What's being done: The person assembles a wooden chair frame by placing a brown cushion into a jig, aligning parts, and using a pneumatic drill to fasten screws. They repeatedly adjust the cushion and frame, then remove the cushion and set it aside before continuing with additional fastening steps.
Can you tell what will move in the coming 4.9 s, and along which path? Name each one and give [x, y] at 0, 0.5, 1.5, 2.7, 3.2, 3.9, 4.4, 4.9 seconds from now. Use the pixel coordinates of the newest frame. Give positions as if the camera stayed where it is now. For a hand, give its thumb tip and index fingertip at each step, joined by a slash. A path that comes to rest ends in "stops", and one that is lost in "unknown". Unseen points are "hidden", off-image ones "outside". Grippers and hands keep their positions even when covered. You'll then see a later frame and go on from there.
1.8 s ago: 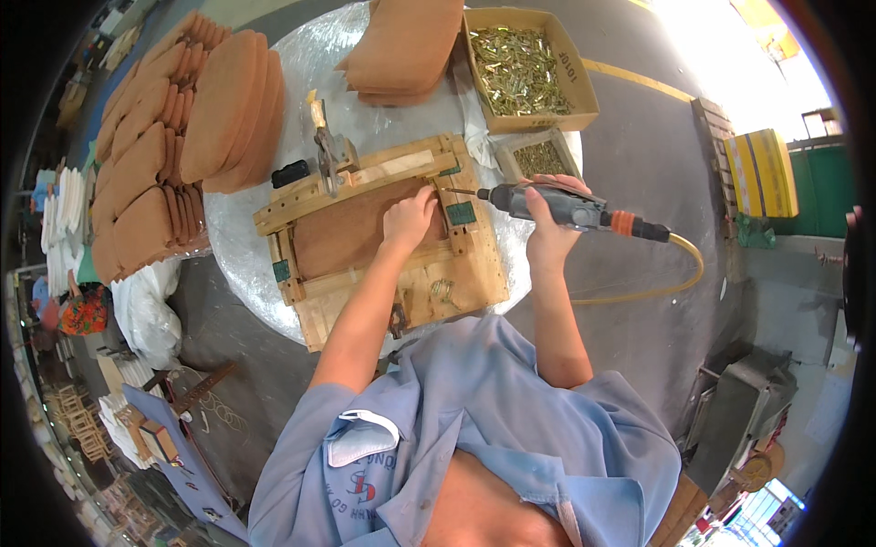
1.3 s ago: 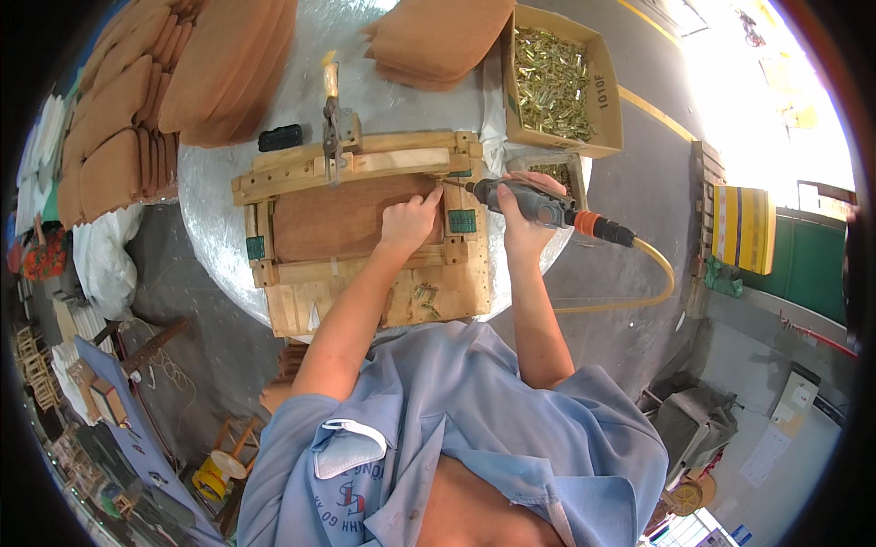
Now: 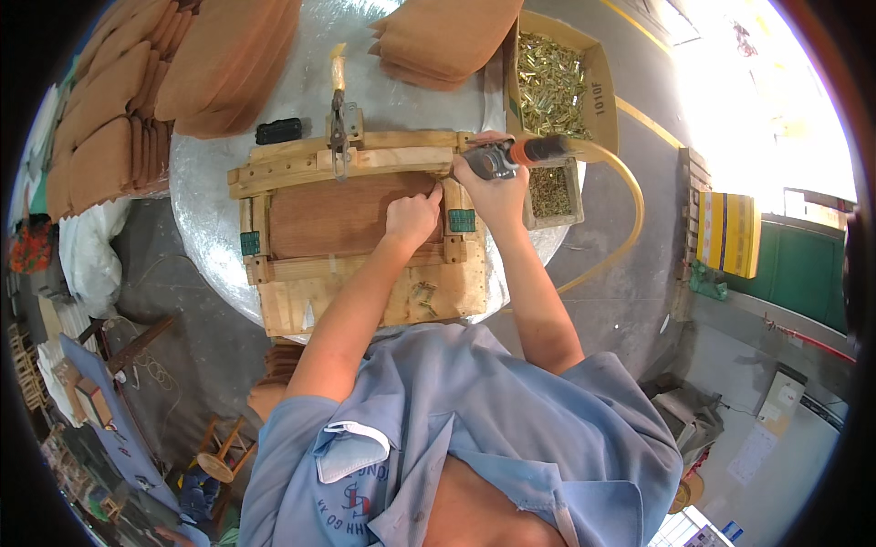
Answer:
grey and orange pneumatic screwdriver: [501, 157] [495, 156] [542, 334] [569, 349] [558, 295] [532, 210] [527, 199] [526, 195]
left hand: [433, 206]/[437, 187] [435, 207]/[436, 191] [332, 218]/[380, 200] [375, 259]/[383, 251] [376, 236]/[385, 230] [392, 215]/[393, 227] stops
right hand: [458, 161]/[479, 144] [454, 162]/[471, 144] [504, 321]/[547, 299] [545, 335]/[585, 314] [538, 282]/[572, 259] [490, 192]/[521, 180] [482, 185]/[510, 170] [479, 180]/[507, 165]

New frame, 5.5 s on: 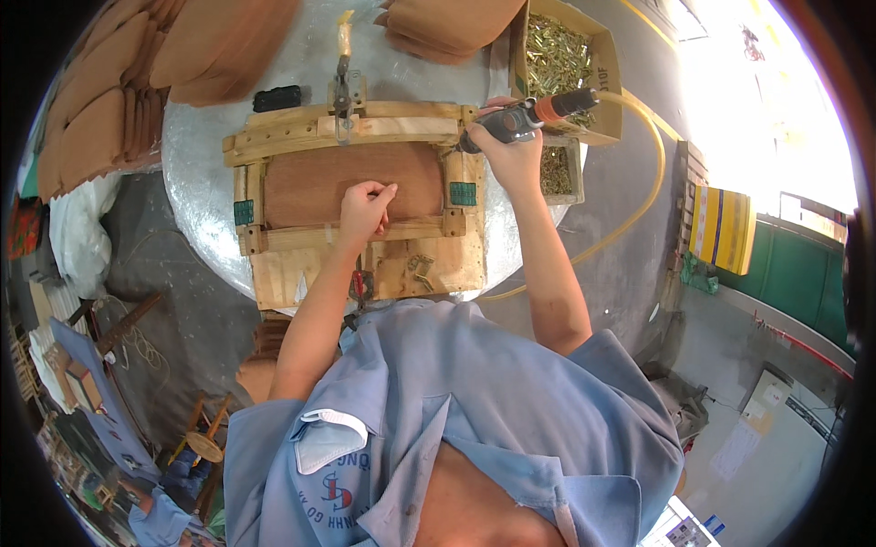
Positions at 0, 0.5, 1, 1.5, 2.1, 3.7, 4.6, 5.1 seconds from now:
grey and orange pneumatic screwdriver: [517, 120] [513, 117] [517, 123] [507, 255] [415, 271] [256, 303] [325, 211] [297, 171]
left hand: [393, 186]/[392, 198] [394, 183]/[392, 196] [376, 176]/[387, 185] [311, 224]/[366, 217] [285, 265]/[317, 249] [227, 285]/[236, 277] [280, 201]/[282, 191] [293, 202]/[289, 171]
right hand: [472, 125]/[487, 108] [467, 128]/[481, 112] [479, 131]/[499, 112] [464, 252]/[494, 218] [363, 282]/[386, 240] [236, 311]/[232, 278] [285, 200]/[315, 168] [265, 171]/[280, 143]

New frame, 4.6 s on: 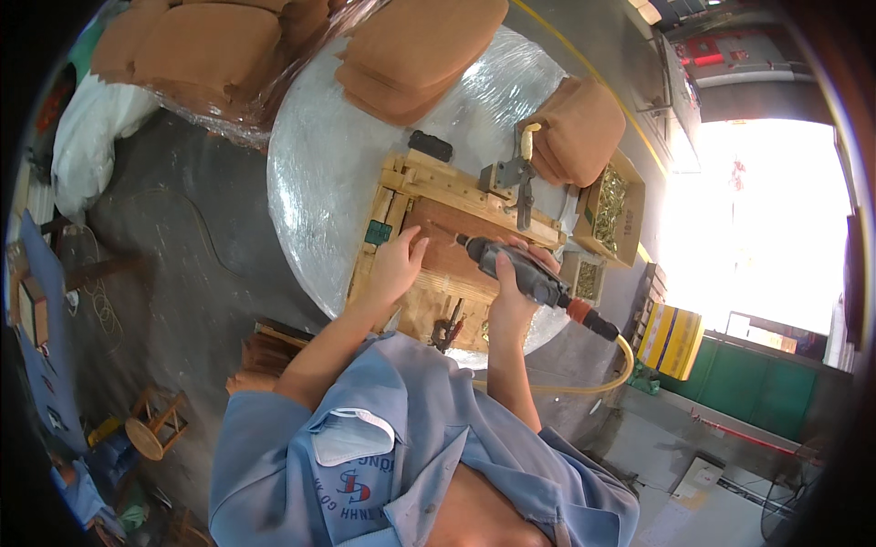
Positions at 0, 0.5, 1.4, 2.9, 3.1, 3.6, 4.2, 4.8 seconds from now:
grey and orange pneumatic screwdriver: [534, 279] [496, 236] [473, 219] [529, 365] [530, 366] [525, 350] [522, 333] [530, 318]
left hand: [424, 240]/[418, 231] [405, 241]/[409, 212] [408, 235]/[406, 221] [386, 255]/[395, 260] [389, 254]/[394, 259] [388, 267]/[394, 269] [386, 271]/[389, 274] [388, 262]/[393, 272]
right hand: [499, 256]/[531, 247] [459, 218]/[487, 206] [432, 204]/[452, 188] [493, 348]/[531, 330] [494, 346]/[531, 331] [497, 337]/[528, 316] [503, 323]/[530, 302] [516, 308]/[539, 286]

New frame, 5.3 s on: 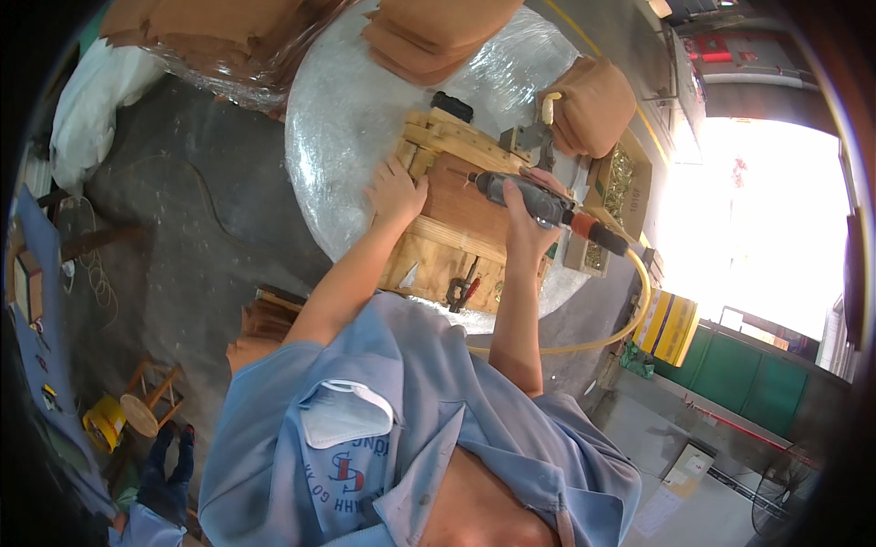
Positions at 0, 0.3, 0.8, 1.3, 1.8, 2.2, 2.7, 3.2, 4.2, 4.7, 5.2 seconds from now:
grey and orange pneumatic screwdriver: [541, 205] [515, 179] [504, 168] [490, 136] [563, 248] [547, 307] [532, 270] [542, 258] hidden hidden [555, 274]
toggle clamp with yellow handle: [545, 135] [545, 135] [545, 135] [545, 135] [545, 135] [545, 135] [545, 135] [545, 135] [521, 133] [556, 133] [562, 137]
left hand: [422, 175]/[390, 155] [425, 180]/[390, 159] [427, 180]/[394, 161] [426, 183]/[392, 164] [429, 179]/[395, 159] [421, 178]/[391, 162] [412, 174]/[378, 159] [406, 174]/[373, 158] [395, 171]/[370, 161] [397, 169]/[377, 161] [430, 174]/[416, 139]
right hand: [507, 184]/[535, 172] [480, 164]/[503, 152] [471, 156]/[492, 141] [455, 136]/[466, 124] [594, 254]/[589, 240] [559, 320]/[548, 306] [548, 285]/[538, 270] [548, 281]/[534, 266] [518, 68]/[516, 80] [592, 136]/[571, 126] [471, 255]/[465, 258]

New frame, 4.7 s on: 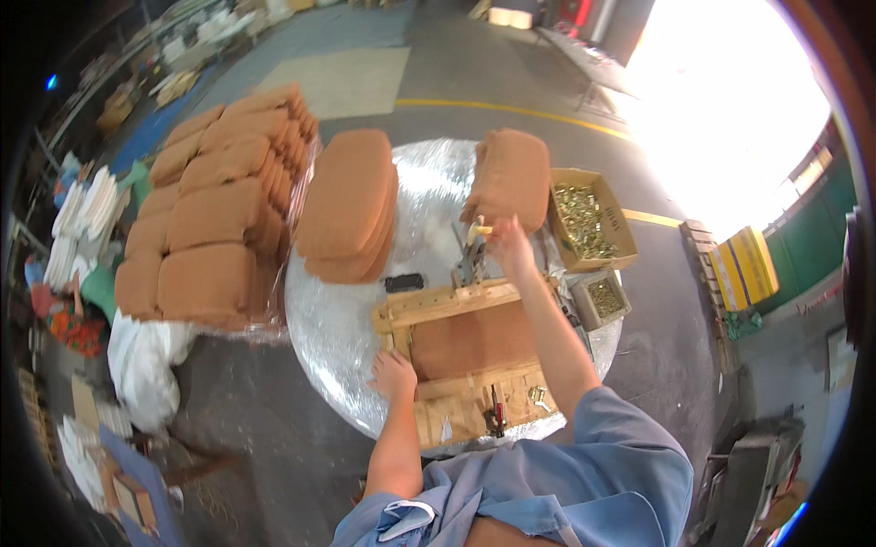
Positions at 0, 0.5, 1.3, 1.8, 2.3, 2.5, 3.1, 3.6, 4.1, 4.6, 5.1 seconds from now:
brown cushion: [475, 341] [475, 341] [475, 341] [475, 341] [481, 335] [477, 334] [489, 350] [628, 391] [530, 476] [550, 320] [545, 146]
curved wooden jig bar: [463, 304] [464, 303] [447, 367] [343, 375] [351, 366] [349, 361] [364, 371] stops
left hand: [396, 352]/[381, 352] [416, 344]/[388, 326] [416, 389]/[397, 377] [338, 385]/[340, 396] [341, 376]/[347, 391] [339, 376]/[344, 392] [346, 380]/[328, 375] [447, 309]/[443, 296] [596, 331]/[609, 327] [542, 339]/[560, 305] [396, 445]/[397, 445]
right hand: [515, 217]/[495, 224] [492, 383]/[490, 387] [486, 399]/[490, 390] [478, 385]/[481, 377] [504, 348]/[490, 359] [493, 333]/[481, 339] [500, 343]/[502, 355] [570, 403]/[585, 404] [537, 462]/[573, 444] [551, 419]/[531, 401] [546, 178]/[549, 182]

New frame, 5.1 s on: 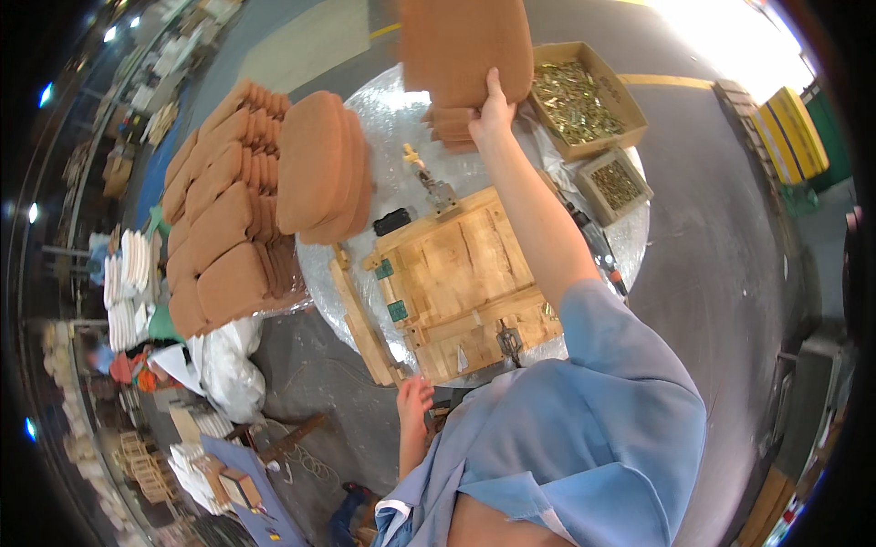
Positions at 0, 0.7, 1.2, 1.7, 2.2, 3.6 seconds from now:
brown cushion: [465, 41] [476, 78] stops
brown cushion: [309, 161] [309, 161] [314, 139] [333, 150] [471, 312] [483, 255]
left hand: [416, 378]/[421, 377] [360, 287]/[369, 289] [307, 163]/[311, 173] [235, 263]/[248, 237] [346, 325]/[393, 328] [390, 297]/[375, 294]
right hand: [493, 71]/[507, 73] [578, 359]/[573, 356] [559, 410]/[559, 406] [605, 331]/[609, 290] [611, 286]/[600, 271] [557, 227]/[569, 228]

